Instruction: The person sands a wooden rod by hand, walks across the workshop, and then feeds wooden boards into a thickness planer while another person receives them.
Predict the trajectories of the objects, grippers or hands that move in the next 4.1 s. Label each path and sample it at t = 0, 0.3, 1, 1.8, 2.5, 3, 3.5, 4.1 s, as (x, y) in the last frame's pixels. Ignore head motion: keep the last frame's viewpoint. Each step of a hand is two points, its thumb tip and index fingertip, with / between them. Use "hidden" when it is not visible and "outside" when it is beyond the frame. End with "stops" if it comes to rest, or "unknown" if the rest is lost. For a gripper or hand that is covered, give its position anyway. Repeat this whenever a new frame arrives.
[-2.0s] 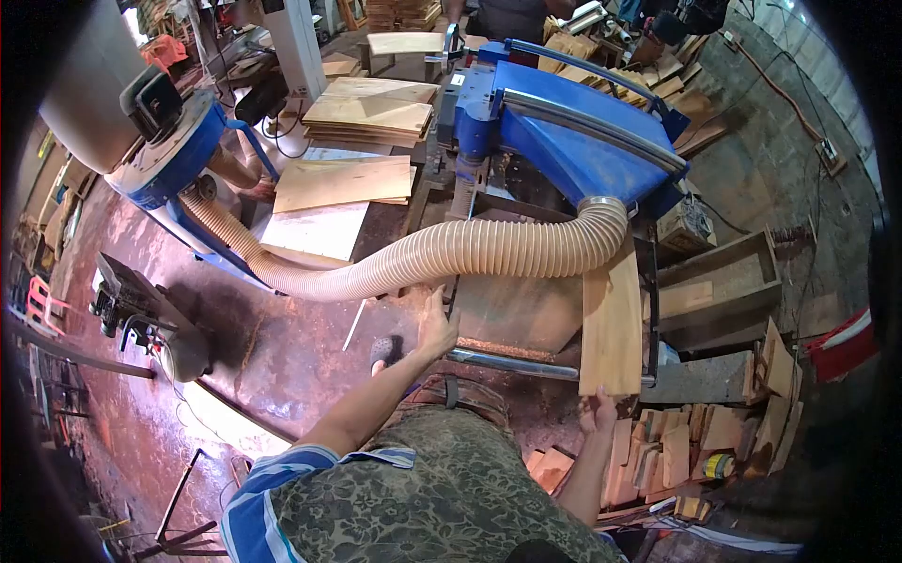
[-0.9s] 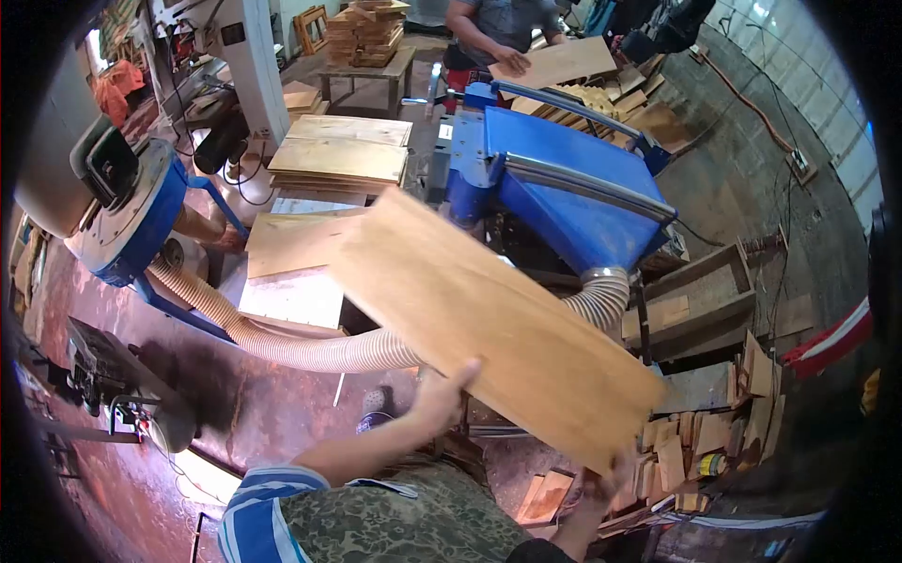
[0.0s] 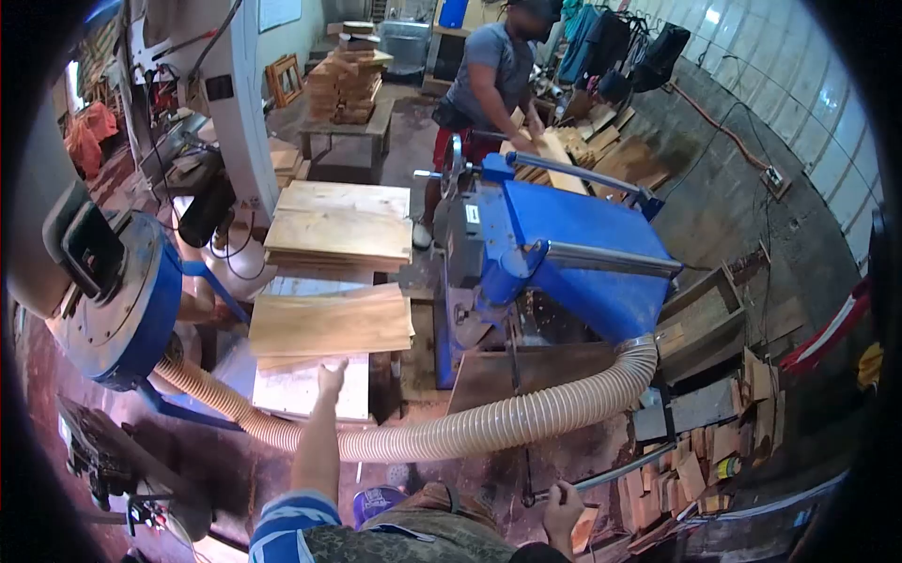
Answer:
left hand: (344, 360)/(326, 366) (415, 420)/(394, 406) (444, 447)/(427, 423) (444, 446)/(428, 423) (445, 446)/(430, 422) (466, 451)/(454, 424) (541, 493)/(526, 468) (531, 485)/(519, 467)
right hand: (554, 488)/(558, 484) (575, 484)/(586, 478) (580, 479)/(595, 472) (581, 477)/(593, 470) (579, 476)/(593, 470) (615, 462)/(628, 465) (653, 447)/(645, 449) (655, 451)/(647, 451)

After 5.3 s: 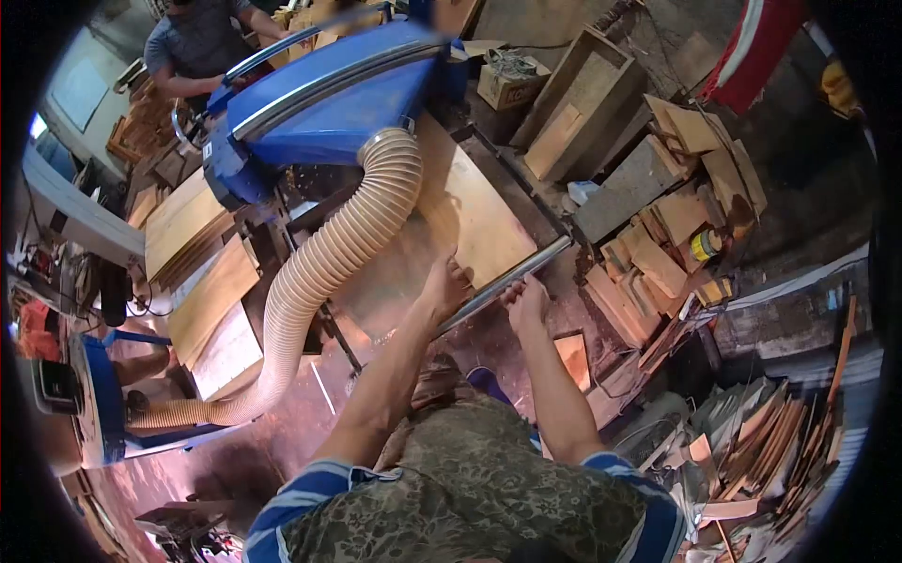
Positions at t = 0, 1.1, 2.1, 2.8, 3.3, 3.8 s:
wide pale wooden board with reddish grain: (464, 201) (468, 203) (467, 195) (477, 201) (471, 212) (493, 238)
left hand: (456, 254)/(453, 259) (465, 268)/(463, 273) (474, 266)/(471, 276) (477, 266)/(474, 273) (472, 289)/(470, 295) (509, 327)/(495, 325)
right hand: (528, 274)/(525, 279) (531, 269)/(528, 268) (520, 264)/(535, 258) (520, 260)/(540, 253) (524, 252)/(544, 245) (537, 298)/(536, 290)

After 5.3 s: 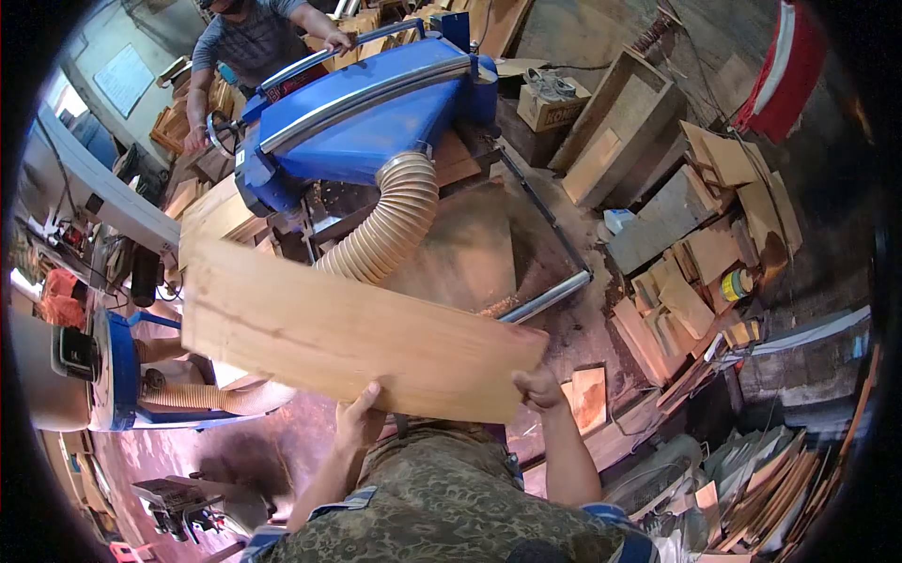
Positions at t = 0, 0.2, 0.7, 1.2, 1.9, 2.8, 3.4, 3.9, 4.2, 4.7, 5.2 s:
wide pale wooden board with reddish grain: (355, 335) (310, 365) (256, 415) (252, 417) (277, 403) (285, 399) (291, 392) (270, 380) (263, 365) (244, 422) (226, 386)
long narrow tan wooden board: (452, 158) (452, 158) (452, 158) (463, 177) (455, 192) (452, 208) (463, 223) (577, 238) (462, 93) (280, 106) (219, 106)
left hand: (368, 387)/(366, 362) (303, 403)/(303, 385) (241, 457)/(245, 439) (237, 459)/(241, 443) (256, 443)/(258, 431) (266, 440)/(269, 428) (270, 430)/(272, 418) (252, 419)/(254, 406) (239, 402)/(242, 389) (232, 455)/(233, 444) (204, 405)/(206, 400)
right hand: (513, 375)/(509, 350) (488, 305)/(470, 300) (459, 213)/(454, 218) (501, 198)/(488, 206) (470, 230)/(468, 242) (490, 266)/(488, 272) (510, 289)/(509, 296) (695, 363)/(697, 340) (643, 261)/(636, 249) (355, 135)/(361, 123) (312, 230)/(317, 223)

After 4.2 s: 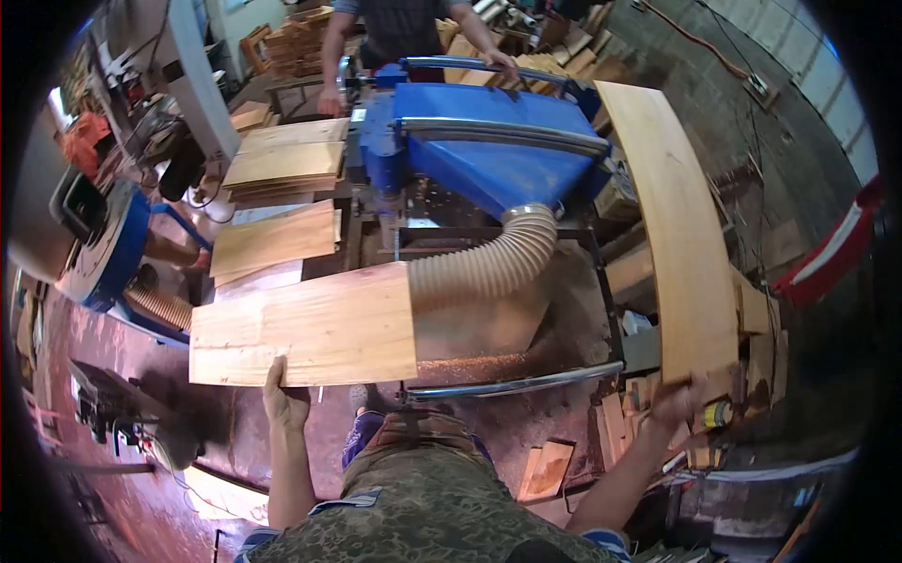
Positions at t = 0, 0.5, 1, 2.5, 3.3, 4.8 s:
wide pale wooden board with reddish grain: (303, 329) (251, 375) (249, 331) (256, 266) (270, 246) (270, 246)
long narrow tan wooden board: (681, 225) (503, 111) (566, 239) stops
left hand: (274, 360)/(280, 347) (228, 406)/(232, 393) (220, 342)/(221, 336) (239, 264)/(245, 262) (270, 380)/(268, 383) (291, 365)/(282, 360)
right hand: (696, 371)/(694, 361) (526, 173)/(529, 163) (446, 232)/(448, 227) (433, 356)/(439, 358) stops

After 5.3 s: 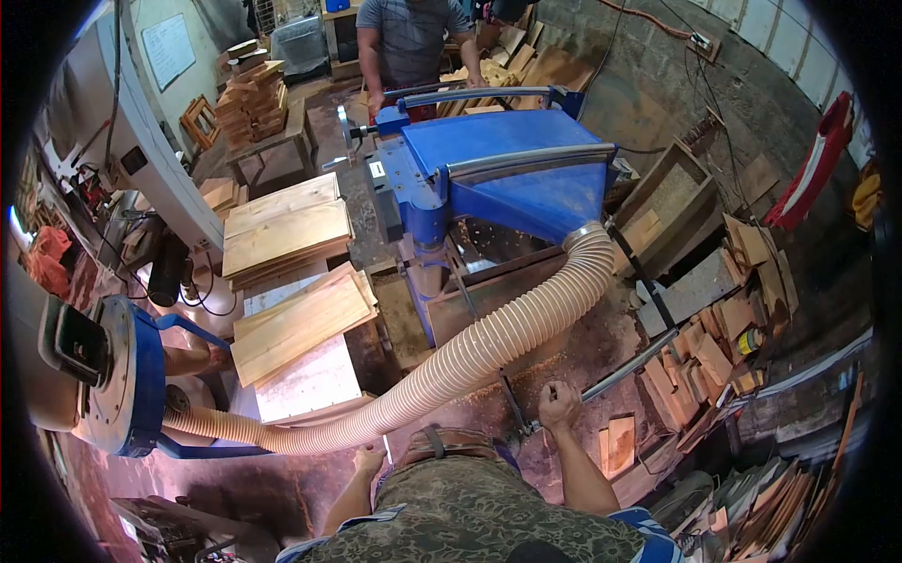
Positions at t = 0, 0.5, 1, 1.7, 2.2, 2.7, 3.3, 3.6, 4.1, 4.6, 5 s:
long narrow tan wooden board: hidden hidden hidden hidden hidden (607, 245) (607, 245) (607, 245) (610, 255) (619, 260) (617, 267)
left hand: (386, 451)/(370, 447) (390, 448)/(373, 442) (389, 448)/(372, 442) (392, 449)/(375, 443) (416, 432)/(401, 428) (521, 408)/(503, 401) (525, 413)/(513, 405) (519, 414)/(507, 407) (524, 410)/(514, 405) (523, 409)/(515, 406) (516, 410)/(510, 407)
right hand: (548, 386)/(549, 389) (548, 386)/(549, 389) (548, 387)/(549, 387) (548, 387)/(549, 389) (546, 387)/(548, 388) (616, 352)/(615, 352) (631, 345)/(631, 344) (633, 339)/(632, 338) (612, 292)/(603, 299) (622, 283)/(638, 270) (617, 284)/(624, 268)

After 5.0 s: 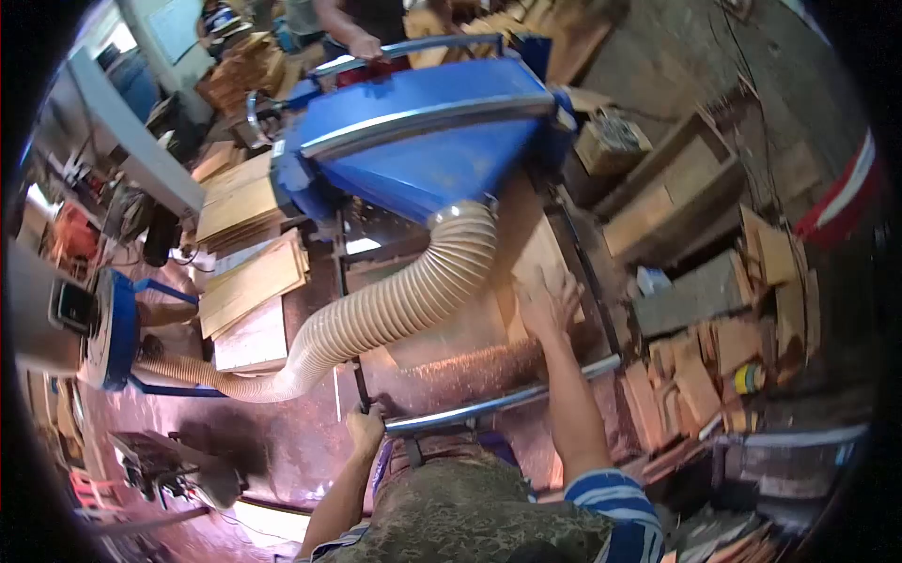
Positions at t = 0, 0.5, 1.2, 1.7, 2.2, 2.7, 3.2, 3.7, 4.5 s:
long narrow tan wooden board: (530, 263) (530, 273) (539, 292) (561, 325) (624, 293) (485, 261) (541, 260) (520, 254) (517, 262)
right hand: (522, 287)/(542, 265) (538, 308)/(555, 280) (562, 326)/(576, 306) (600, 368)/(610, 363) (616, 399)/(587, 405) (520, 375)/(454, 392) (565, 375)/(505, 366) (564, 366)/(500, 353) (537, 361)/(519, 357)

